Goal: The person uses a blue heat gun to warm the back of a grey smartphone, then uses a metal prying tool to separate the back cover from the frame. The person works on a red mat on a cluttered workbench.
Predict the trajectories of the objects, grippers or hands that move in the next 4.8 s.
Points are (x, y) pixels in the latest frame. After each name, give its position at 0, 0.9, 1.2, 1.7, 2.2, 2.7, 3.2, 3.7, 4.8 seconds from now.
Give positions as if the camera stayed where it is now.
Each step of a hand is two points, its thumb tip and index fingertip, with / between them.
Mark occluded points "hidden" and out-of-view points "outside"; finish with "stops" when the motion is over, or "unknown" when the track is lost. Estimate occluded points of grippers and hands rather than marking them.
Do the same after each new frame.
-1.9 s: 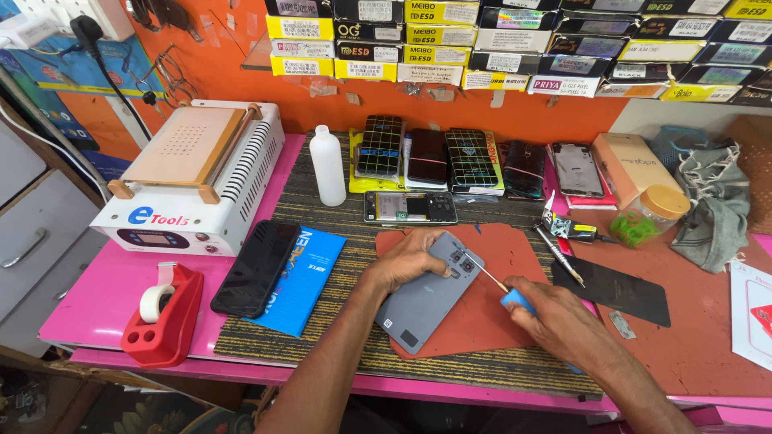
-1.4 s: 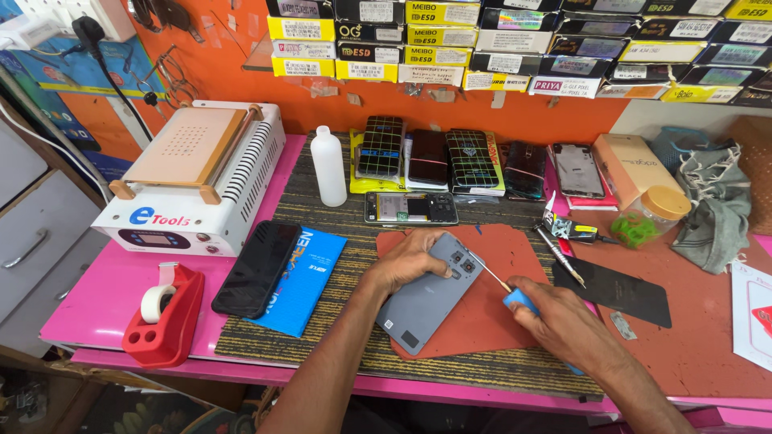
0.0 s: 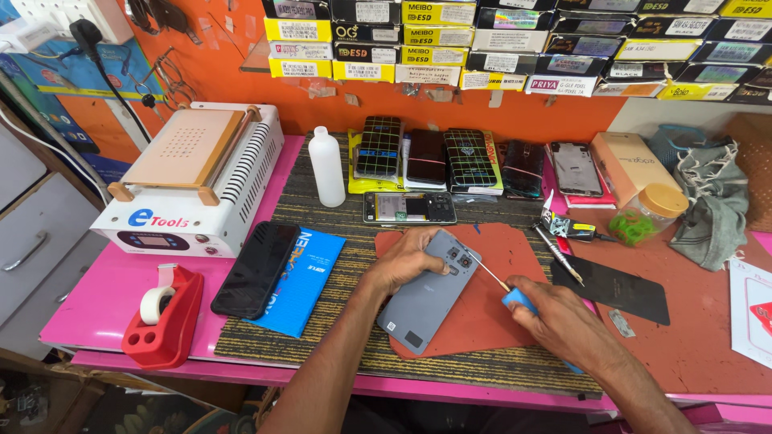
grey phone back cover: (428, 293) (428, 293) (429, 287) (434, 284) (433, 288) (432, 289) (431, 290) (432, 288) (438, 276)
blue electric tool with metal tip: (528, 311) (529, 311) (530, 309) (523, 311) (523, 310) (522, 311) (522, 312) (526, 311) (486, 309)
left hand: (445, 272)/(454, 252) (445, 270)/(453, 253) (441, 262)/(453, 237) (444, 258)/(452, 226) (443, 261)/(453, 228) (444, 262)/(455, 231) (444, 263)/(455, 232) (445, 261)/(453, 230) (439, 248)/(436, 223)
right hand: (512, 304)/(512, 280) (513, 308)/(512, 280) (512, 301)/(513, 281) (505, 312)/(502, 279) (506, 311)/(501, 278) (508, 312)/(503, 280) (508, 312)/(504, 283) (511, 309)/(508, 283) (468, 292)/(473, 276)

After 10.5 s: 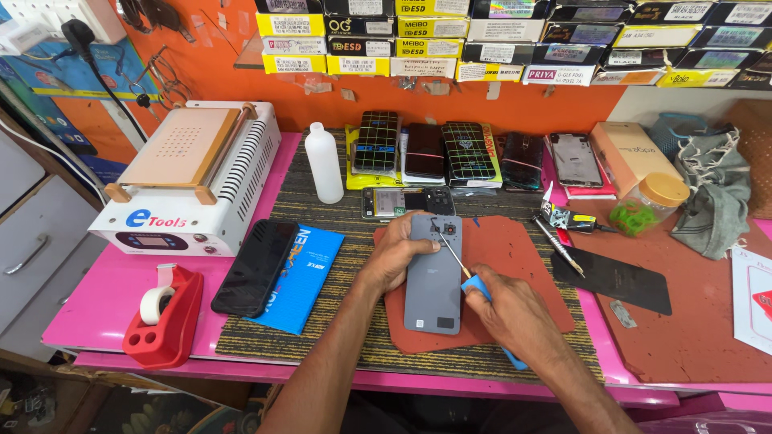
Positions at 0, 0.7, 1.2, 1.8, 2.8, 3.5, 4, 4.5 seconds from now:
blue electric tool with metal tip: (486, 304) (485, 304) (484, 304) (485, 304) (498, 310) (554, 343) (556, 348) (619, 299)
left hand: (437, 246)/(439, 220) (438, 245)/(438, 220) (438, 246)/(441, 222) (438, 246)/(438, 220) (442, 245)/(444, 224) (476, 260)/(479, 258) (410, 223)/(430, 218) (386, 239)/(381, 235)
right hand: (468, 290)/(471, 271) (469, 289)/(472, 272) (465, 293)/(469, 274) (469, 291)/(471, 275) (483, 283)/(485, 269) (524, 305)/(511, 296) (527, 323)/(514, 311) (600, 275)/(609, 252)

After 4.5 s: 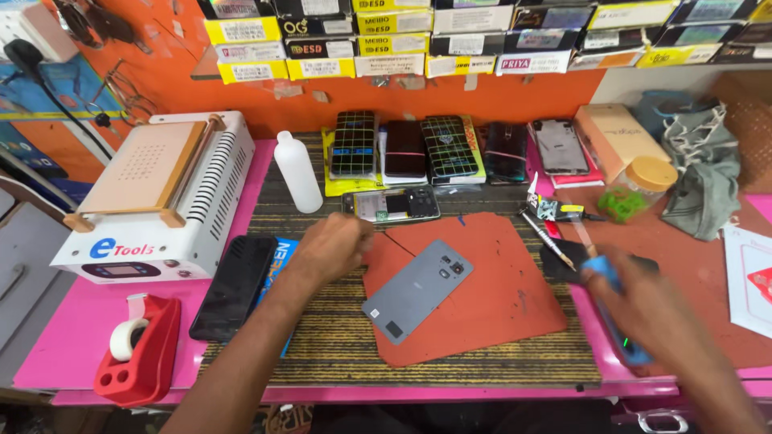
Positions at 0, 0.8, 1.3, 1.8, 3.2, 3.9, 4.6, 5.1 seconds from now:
grey phone back cover: (417, 291) (409, 293) (469, 238) (448, 241) stops
blue electric tool with metal tip: (613, 301) (636, 249) stops
opened phone with exposed battery: (393, 205) (394, 206) (408, 202) (457, 301) stops
slim metal screwdriver: (548, 242) (548, 242) hidden hidden (527, 230) (521, 247) (498, 249) (494, 244)
left hand: (368, 248)/(362, 244) (367, 235)/(366, 190) (380, 240)/(371, 198) (416, 267)/(399, 233) (317, 196)/(282, 164) (458, 333)/(447, 262) (458, 329)/(441, 252) (464, 329)/(445, 259)
right hand: (593, 271)/(602, 245) (450, 309)/(407, 257) (485, 222)/(479, 210) (499, 217)/(508, 194) (528, 230)/(527, 192) (514, 245)/(532, 234) (508, 242)/(504, 231) (490, 250)/(481, 234)

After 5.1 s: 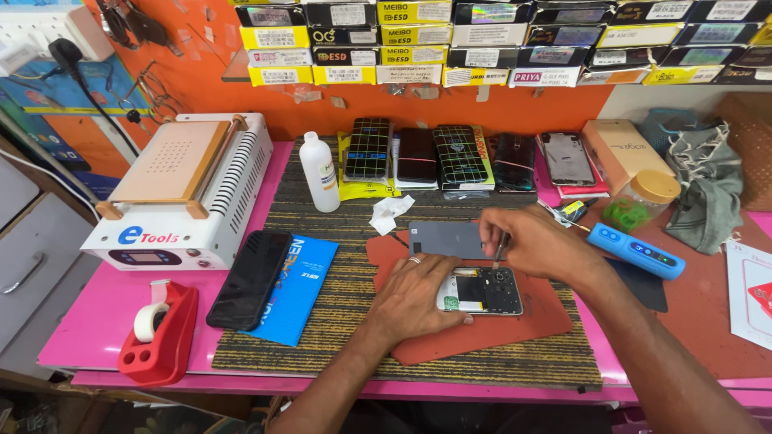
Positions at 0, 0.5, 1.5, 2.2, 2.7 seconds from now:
slim metal screwdriver: (502, 246) (509, 237) (502, 232) (511, 236) (522, 236)
left hand: (470, 327)/(454, 260) (488, 255)/(495, 241) (474, 260)/(485, 255) (477, 265)/(490, 260) (494, 271)/(496, 261)
right hand: (497, 253)/(489, 237) (499, 227)/(521, 202) (494, 242)/(514, 201) (497, 246)/(522, 203) (515, 242)/(546, 203)

